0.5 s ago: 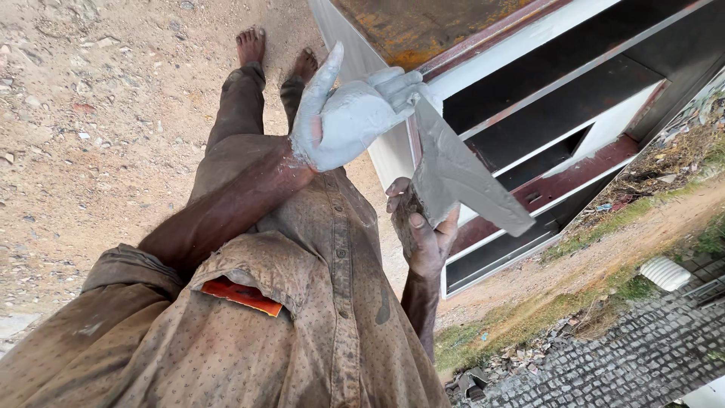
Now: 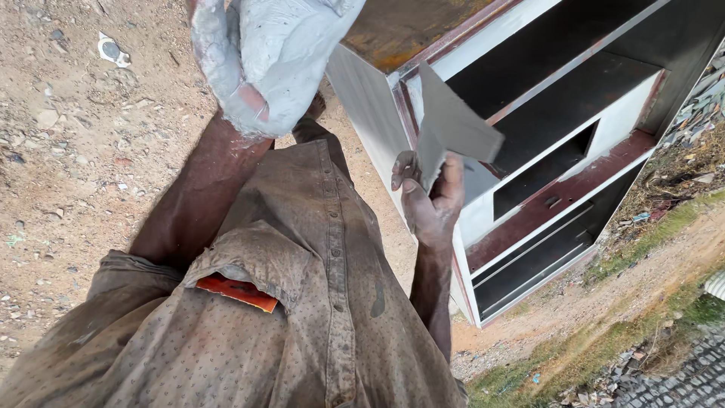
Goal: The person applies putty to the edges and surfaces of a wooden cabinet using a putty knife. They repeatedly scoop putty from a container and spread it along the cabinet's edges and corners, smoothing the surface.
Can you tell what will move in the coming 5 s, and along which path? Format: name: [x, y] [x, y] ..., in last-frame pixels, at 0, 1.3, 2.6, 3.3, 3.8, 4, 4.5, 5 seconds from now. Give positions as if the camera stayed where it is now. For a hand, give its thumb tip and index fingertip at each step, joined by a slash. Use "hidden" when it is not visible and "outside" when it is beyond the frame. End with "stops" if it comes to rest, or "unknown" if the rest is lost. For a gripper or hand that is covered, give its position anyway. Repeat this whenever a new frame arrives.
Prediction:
wide putty knife: [445, 127] [509, 92] [513, 99] [491, 80] [529, 93] [498, 90] [531, 75] [523, 77]
lump of grey putty: [289, 51] [296, 56] [289, 68] [266, 70] [276, 66] [275, 66] [265, 57] [288, 62]
left hand: outside outside/[315, 20] [271, 20]/[310, 24] [255, 29]/[287, 35] [264, 22]/[296, 29] [260, 23]/[293, 29] [247, 12]/[282, 19] [266, 14]/[295, 22]
right hand: [404, 187]/[418, 132] [494, 146]/[524, 102] [510, 142]/[516, 100] [499, 131]/[502, 83] [528, 154]/[528, 102] [513, 148]/[518, 97] [523, 110]/[541, 79] [524, 118]/[536, 82]

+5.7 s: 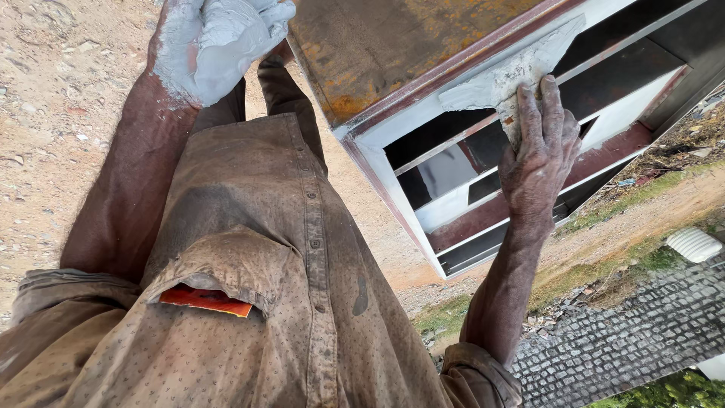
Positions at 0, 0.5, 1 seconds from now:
left hand: outside [229, 6]/[252, 5] outside
right hand: [517, 139]/[525, 90] [531, 149]/[537, 107] [524, 139]/[526, 96]

